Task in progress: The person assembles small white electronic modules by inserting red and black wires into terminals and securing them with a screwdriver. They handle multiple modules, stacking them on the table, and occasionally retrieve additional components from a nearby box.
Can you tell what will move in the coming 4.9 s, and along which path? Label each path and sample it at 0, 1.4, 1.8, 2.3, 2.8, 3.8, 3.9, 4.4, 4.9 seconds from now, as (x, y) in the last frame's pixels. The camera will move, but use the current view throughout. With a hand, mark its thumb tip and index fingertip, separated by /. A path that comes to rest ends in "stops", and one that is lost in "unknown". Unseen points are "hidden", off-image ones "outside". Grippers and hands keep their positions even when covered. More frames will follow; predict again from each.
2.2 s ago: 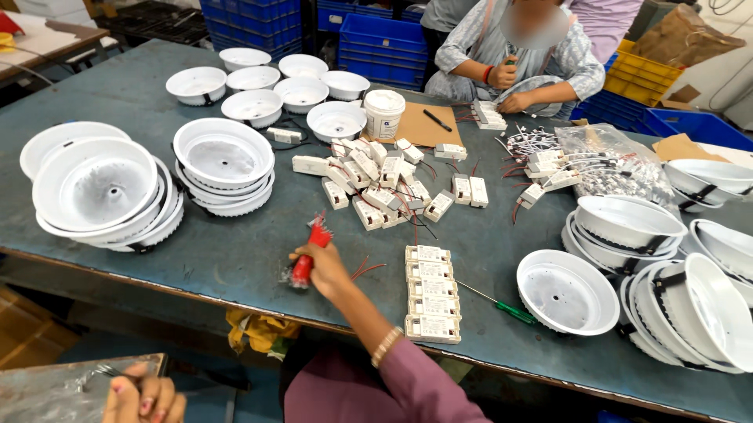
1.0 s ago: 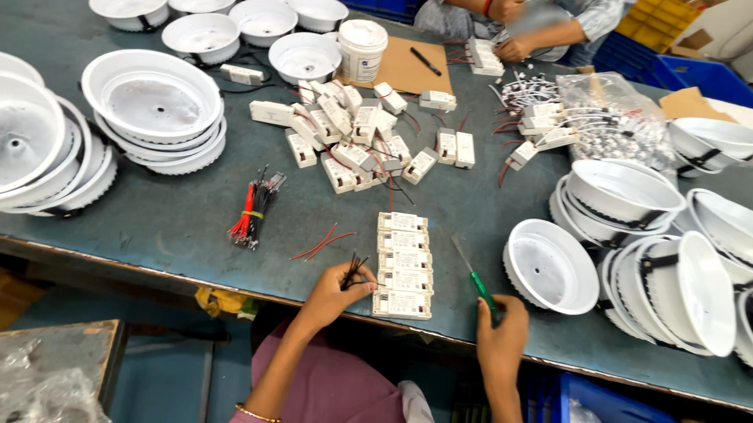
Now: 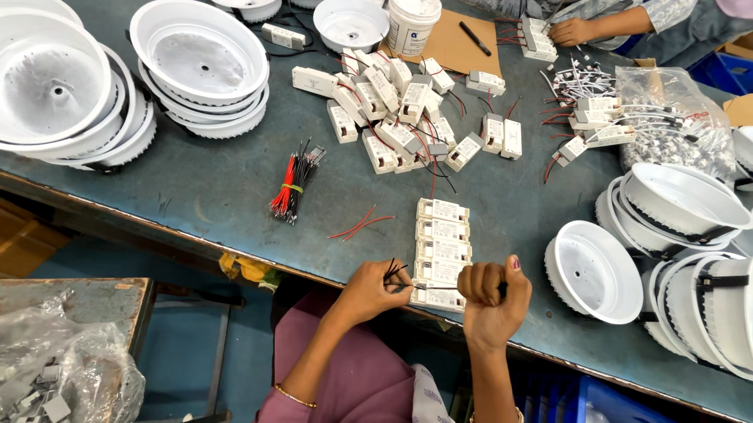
green-handled screwdriver: (480, 289) (510, 285) (480, 268) (475, 264) (474, 263) (474, 247) (472, 244) (468, 238) (470, 236)
small bunch of black wires: (393, 275) (339, 234) (408, 258) (407, 250) (410, 253) (407, 222) (411, 227) (404, 228) (401, 229)
left hand: (409, 292)/(402, 288) (352, 243)/(357, 249) (412, 264)/(406, 261) (414, 264)/(410, 258) (415, 263)/(411, 258) (411, 227)/(411, 224) (411, 233)/(407, 230) (407, 244)/(400, 241) (409, 244)/(402, 241)
right hand: (516, 260)/(500, 302) (546, 269)/(530, 298) (504, 242)/(498, 276) (497, 233)/(493, 270) (494, 231)/(489, 267) (498, 214)/(490, 248) (494, 209)/(487, 242) (487, 200)/(485, 234) (490, 199)/(486, 234)

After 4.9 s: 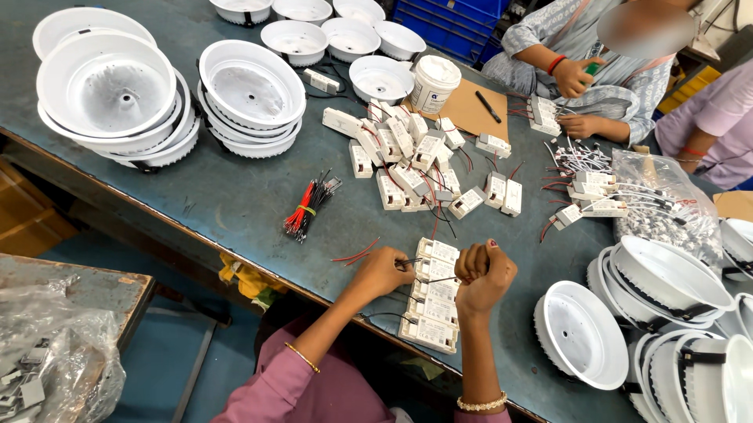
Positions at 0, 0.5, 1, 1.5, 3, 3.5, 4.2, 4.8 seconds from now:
green-handled screwdriver: (471, 274) (469, 274) (466, 273) (470, 281) (466, 249) (463, 247) (495, 230) (487, 225)
small bunch of black wires: (406, 262) (411, 263) (413, 267) (393, 246) (416, 247) (420, 250) (394, 201) (409, 229)
left hand: (412, 278)/(406, 274) (414, 279)/(408, 274) (414, 278)/(411, 277) (398, 245)/(391, 245) (417, 256)/(411, 253) (420, 256)/(418, 256) (404, 200)/(410, 203) (420, 233)/(419, 234)
right hand: (493, 243)/(486, 275) (487, 243)/(483, 274) (487, 242)/(482, 274) (491, 250)/(485, 282) (482, 216)/(481, 248) (480, 215)/(478, 246) (514, 200)/(508, 230) (504, 198)/(498, 229)

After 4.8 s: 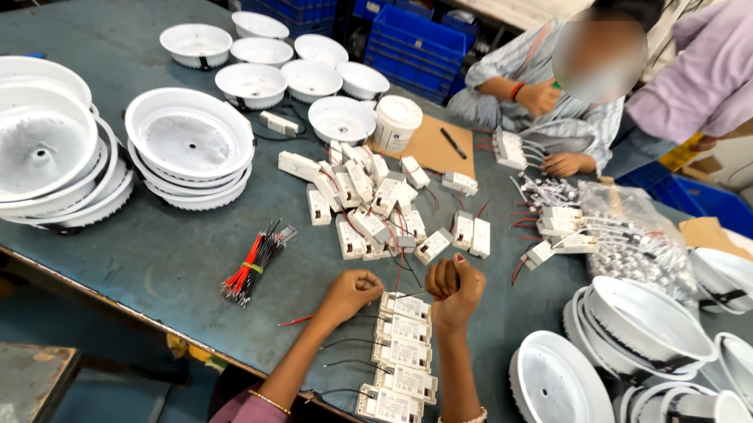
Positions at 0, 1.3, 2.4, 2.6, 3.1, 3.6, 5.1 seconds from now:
green-handled screwdriver: (446, 288) (426, 289) (434, 287) (431, 288) (436, 289) (434, 290) (441, 290)
small bunch of red wires: (296, 320) (296, 320) (296, 320) (296, 320) (296, 320) (296, 320) (332, 320)
left hand: (380, 290)/(380, 290) (382, 296)/(379, 295) (384, 295)/(381, 293) (385, 296)/(384, 295) (389, 298)/(386, 295) (391, 298)/(387, 296) (320, 304)/(319, 293)
right hand: (462, 258)/(458, 291) (433, 262)/(436, 293) (442, 261)/(443, 290) (439, 262)/(442, 290) (446, 261)/(446, 292) (444, 263)/(444, 294) (460, 254)/(459, 282)

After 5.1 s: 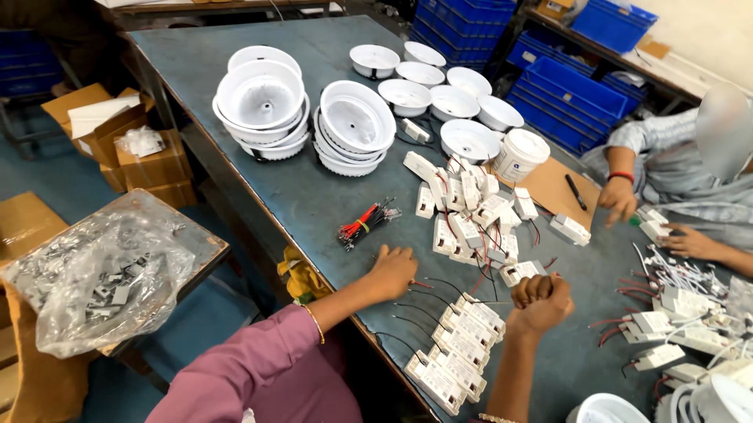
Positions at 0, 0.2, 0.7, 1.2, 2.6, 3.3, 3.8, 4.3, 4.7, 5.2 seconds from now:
banded bundle of red and black wires: (364, 224) (364, 224) (376, 219) (440, 271) (438, 277) (435, 271) (444, 293) (408, 295) (386, 222) (376, 219)
green-handled screwdriver: (526, 301) (526, 302) (532, 316) (499, 308) (499, 303) (498, 301) (498, 298) (569, 321) (543, 311) (520, 301)
small bunch of red wires: (418, 284) (397, 222) (426, 240) (467, 266) (473, 267) (469, 263) (476, 268) (570, 281) (506, 286) (467, 297)
left hand: (407, 281)/(409, 271) (384, 234)/(385, 217) (380, 228)/(367, 225) (454, 270)/(452, 272) (448, 276)/(447, 280) (442, 267)/(440, 274) (460, 284)/(457, 290) (425, 286)/(426, 289) (396, 228)/(382, 219) (472, 274)/(478, 291)
right hand: (558, 274)/(547, 300) (560, 284)/(552, 309) (567, 283)/(569, 312) (484, 279)/(473, 272) (488, 269)/(489, 265) (488, 269)/(483, 264) (490, 266)/(484, 266) (597, 286)/(590, 288) (537, 278)/(531, 279) (502, 284)/(498, 283)

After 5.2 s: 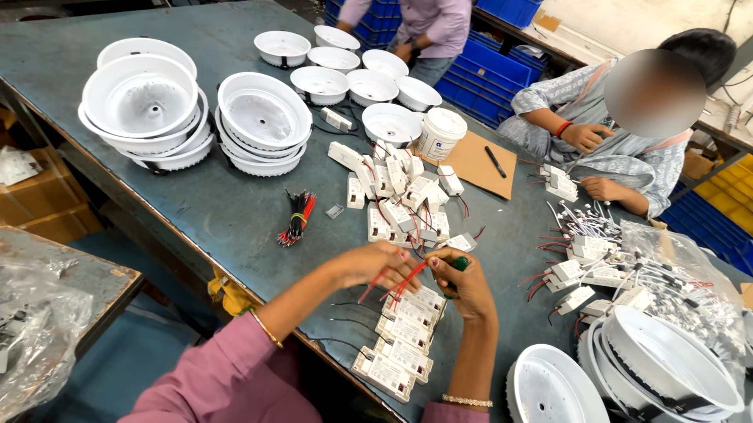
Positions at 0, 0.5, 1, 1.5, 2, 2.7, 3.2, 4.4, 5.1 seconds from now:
green-handled screwdriver: (449, 273) (501, 278) (460, 271) (446, 264) stops
small bunch of red wires: (398, 280) (408, 247) (402, 258) (407, 262) (417, 268) (397, 239) (399, 268) (391, 276) (401, 280)
left hand: (404, 255)/(412, 270) (404, 251)/(397, 251) (406, 274)/(405, 275) (410, 279)/(403, 276) (413, 282)/(407, 278) (392, 247)/(391, 251) (393, 275)/(393, 267) (396, 293)/(387, 290) (399, 295)/(394, 289)
right hand: (432, 260)/(429, 259) (548, 260)/(518, 276) (483, 242)/(468, 271) (459, 235)/(450, 267) (459, 233)/(453, 265) (458, 234)/(456, 268) stops

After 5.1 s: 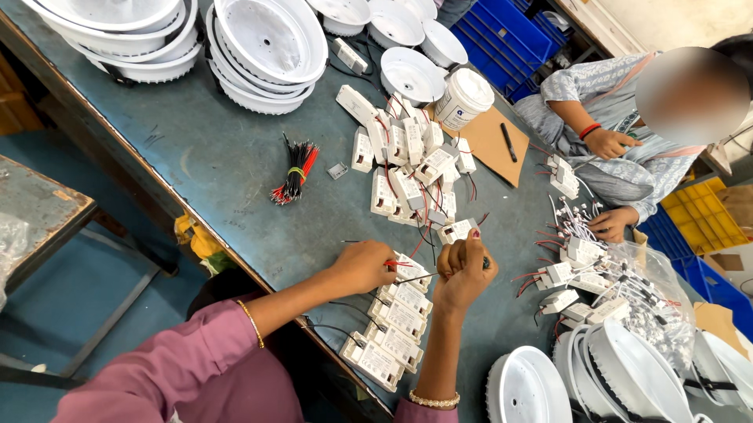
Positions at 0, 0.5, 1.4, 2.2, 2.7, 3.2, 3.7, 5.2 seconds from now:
green-handled screwdriver: (459, 269) (458, 270) (457, 271) (450, 316) (442, 311) (442, 304) (436, 315) (459, 342)
small bunch of red wires: (398, 263) (397, 269) (377, 221) (371, 279) (372, 283) (378, 286) (375, 292) (369, 296)
left hand: (393, 279)/(387, 271) (387, 280)/(383, 272) (382, 234)/(370, 237) (377, 297)/(374, 292) (373, 303)/(369, 298) stops
right hand: (478, 233)/(467, 267) (479, 234)/(468, 268) (478, 232)/(468, 263) (474, 279)/(461, 316) (465, 275)/(453, 311) (464, 265)/(454, 303) (462, 278)/(448, 315) (497, 319)/(468, 347)

